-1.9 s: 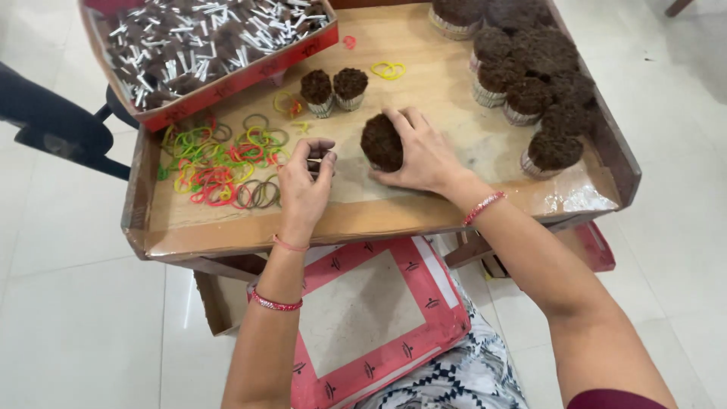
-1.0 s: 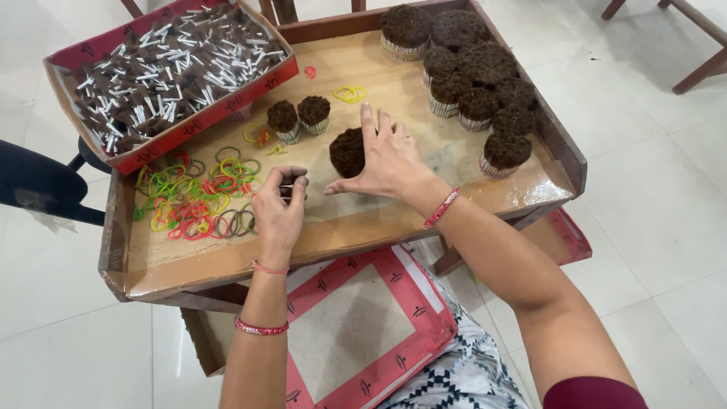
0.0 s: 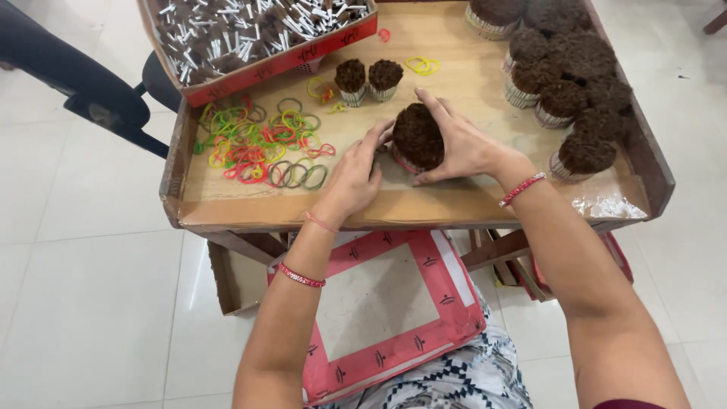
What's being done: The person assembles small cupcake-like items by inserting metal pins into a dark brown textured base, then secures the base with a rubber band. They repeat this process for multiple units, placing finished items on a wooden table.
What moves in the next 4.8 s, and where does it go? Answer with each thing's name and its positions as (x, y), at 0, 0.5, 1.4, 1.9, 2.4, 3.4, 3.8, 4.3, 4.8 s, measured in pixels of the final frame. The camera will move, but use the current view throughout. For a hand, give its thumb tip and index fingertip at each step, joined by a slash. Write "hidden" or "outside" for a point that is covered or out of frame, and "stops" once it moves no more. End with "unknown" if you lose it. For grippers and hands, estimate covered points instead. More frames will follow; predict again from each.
large round bundle of white-tipped brown sticks: (417, 139) (415, 129) (417, 124) (420, 125) (435, 147) (401, 303) (400, 304) (399, 300) (399, 291)
left hand: (374, 167)/(388, 116) (363, 142)/(356, 107) (369, 144)/(371, 128) (368, 143)/(370, 128) (415, 205)/(376, 131) (409, 356)/(357, 274) (408, 356)/(361, 268) (406, 358)/(367, 271) (404, 339)/(338, 269)
right hand: (415, 188)/(421, 86) (404, 156)/(444, 72) (408, 166)/(422, 79) (408, 151)/(441, 72) (414, 173)/(428, 120) (445, 273)/(397, 264) (444, 272)/(399, 265) (438, 266)/(400, 262) (448, 264)/(399, 250)

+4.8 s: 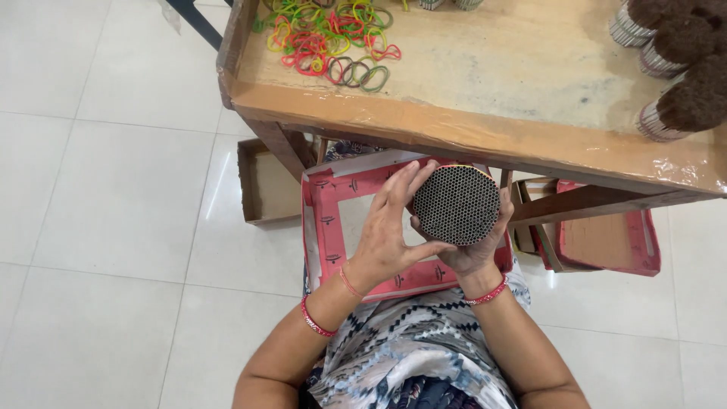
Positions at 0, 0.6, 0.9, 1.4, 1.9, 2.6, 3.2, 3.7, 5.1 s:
large round bundle of white-tipped brown sticks: (457, 204) (454, 209) (452, 208) (450, 208) (450, 212) (454, 213) (451, 210) (448, 206) (530, 2)
left hand: (454, 250)/(410, 162) (439, 250)/(413, 155) (435, 250)/(417, 157) (457, 250)/(430, 167) (465, 251)/(434, 166) (471, 245)/(439, 165) (463, 251)/(426, 172) (454, 257)/(415, 169) (375, 187)/(364, 156)
right hand: (511, 190)/(458, 171) (503, 187)/(437, 173) (503, 190)/(433, 173) (502, 198)/(457, 180) (496, 200)/(453, 183) (490, 206)/(447, 185) (503, 200)/(450, 180) (515, 191)/(455, 170) (506, 36)/outside

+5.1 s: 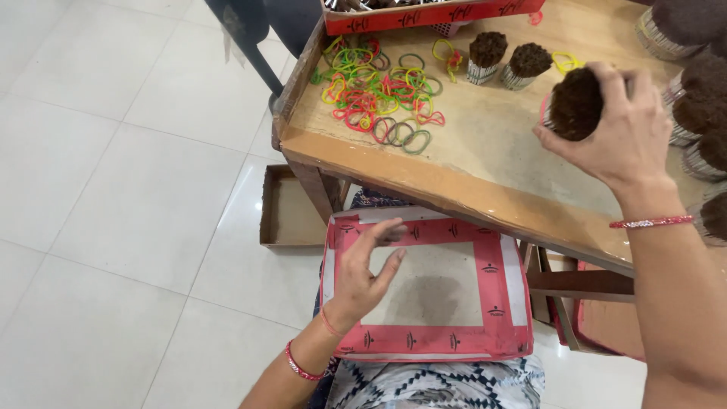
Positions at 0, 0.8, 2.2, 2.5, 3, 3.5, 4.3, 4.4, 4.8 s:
large round bundle of white-tipped brown sticks: (574, 106) (557, 126) (542, 284) (621, 171) (603, 119) (584, 137) (572, 270) (575, 271) (565, 272)
red rubber band: (431, 117) hidden (464, 221) (434, 223) (412, 220) (444, 223) (525, 295) (506, 272) (531, 307)
left hand: (403, 252)/(398, 222) (443, 126)/(453, 116) (462, 224)/(485, 212) (445, 241)/(457, 207) (427, 228)/(434, 197) (476, 255)/(454, 194) (562, 334)/(561, 216) (556, 327)/(521, 241) (555, 346)/(558, 330)
right hand: (547, 131)/(595, 82) (527, 149)/(568, 99) (618, 281)/(520, 239) (573, 193)/(638, 132) (561, 150)/(618, 92) (552, 157)/(598, 113) (639, 268)/(576, 225) (659, 277)/(585, 228) (649, 298)/(580, 259)

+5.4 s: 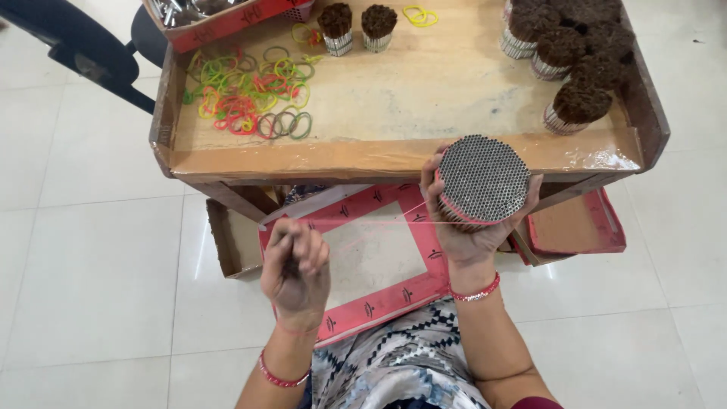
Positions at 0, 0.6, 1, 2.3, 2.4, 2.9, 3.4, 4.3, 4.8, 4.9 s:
large round bundle of white-tipped brown sticks: (483, 182) (425, 209) (401, 221) (425, 86) (433, 57) (431, 72) (416, 206) (415, 227) (419, 224) (423, 221)
red rubber band: hidden hidden hidden hidden hidden hidden (363, 170) (409, 235) (384, 207) (382, 207)
left hand: (286, 242)/(296, 237) (417, 269)/(368, 170) (402, 268)/(370, 176) (354, 222)/(349, 221) (333, 209)/(330, 207) (255, 124)/(253, 115) (362, 160)/(359, 150) (424, 281)/(411, 206) (426, 275)/(378, 212) (423, 273)/(373, 215)
right hand: (544, 182)/(468, 143) (436, 253)/(447, 160) (379, 273)/(399, 197) (415, 121)/(420, 59) (419, 101)/(432, 36) (416, 103)/(426, 49) (439, 213)/(406, 166) (436, 225)/(419, 188) (470, 206)/(427, 184) (473, 200)/(424, 181)

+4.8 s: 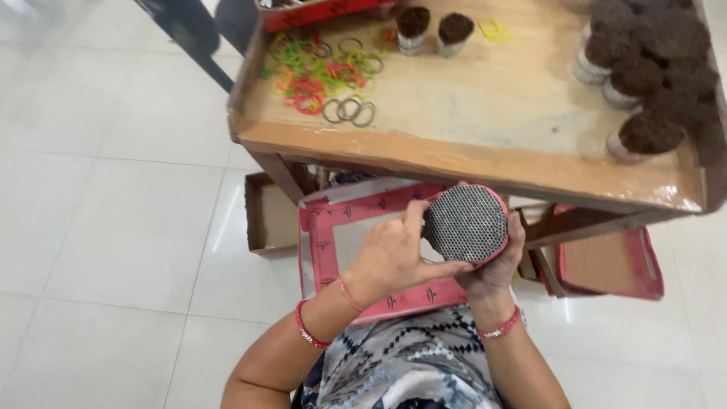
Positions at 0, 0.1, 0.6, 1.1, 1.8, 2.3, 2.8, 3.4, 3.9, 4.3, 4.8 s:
large round bundle of white-tipped brown sticks: (466, 224) (469, 222) (476, 222) (533, 207) (473, 228) (452, 245) (447, 247) (522, 134) (514, 55) (500, 96) (495, 104)
red rubber band: (436, 201) (433, 201) (466, 261) (434, 247) (443, 232) (439, 227) (435, 221) hidden hidden hidden hidden
left hand: (469, 273)/(428, 205) (465, 270)/(421, 208) (464, 281)/(459, 267) (316, 266)/(335, 278) (467, 284)/(438, 181) (447, 266)/(435, 192) (436, 231)/(439, 198) (403, 195)/(417, 210) (417, 225)/(418, 232) (436, 158)/(432, 145) (463, 136)/(459, 77)
right hand: (521, 214)/(476, 189) (526, 209)/(475, 185) (543, 225)/(476, 185) (599, 227)/(527, 179) (485, 299)/(516, 181) (427, 283)/(456, 215) (425, 290)/(444, 225) (500, 191)/(514, 89) (479, 104)/(507, 32) (495, 142)/(526, 43) (491, 150)/(522, 70)

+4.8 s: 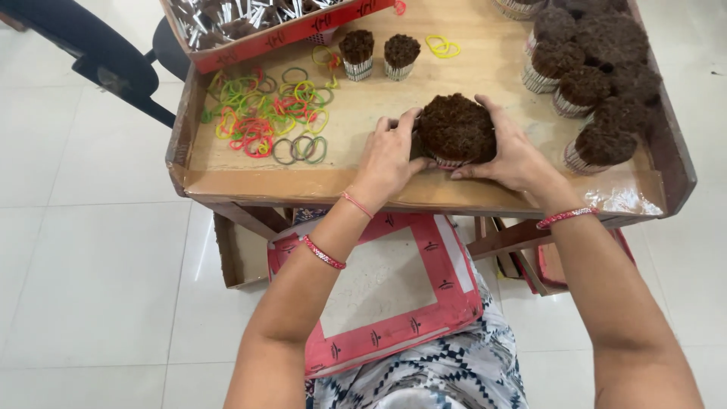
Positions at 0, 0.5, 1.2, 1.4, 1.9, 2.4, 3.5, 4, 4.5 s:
large round bundle of white-tipped brown sticks: (457, 131) (480, 96) (502, 122) (492, 176) (476, 209) (470, 219) (487, 127) (494, 126) (505, 91)
left hand: (428, 164)/(417, 106) (423, 145)/(413, 112) (447, 163)/(428, 109) (494, 233)/(462, 124) (475, 264)/(457, 165) (471, 274)/(466, 172) (429, 234)/(420, 184) (431, 223)/(433, 197) (402, 146)/(405, 132)
right hand: (457, 178)/(480, 95) (447, 146)/(502, 51) (505, 129)/(483, 99) (563, 158)/(490, 137) (531, 189)/(477, 172) (524, 194)/(463, 176) (467, 162)/(487, 89) (477, 152)/(492, 88) (472, 133)/(512, 55)

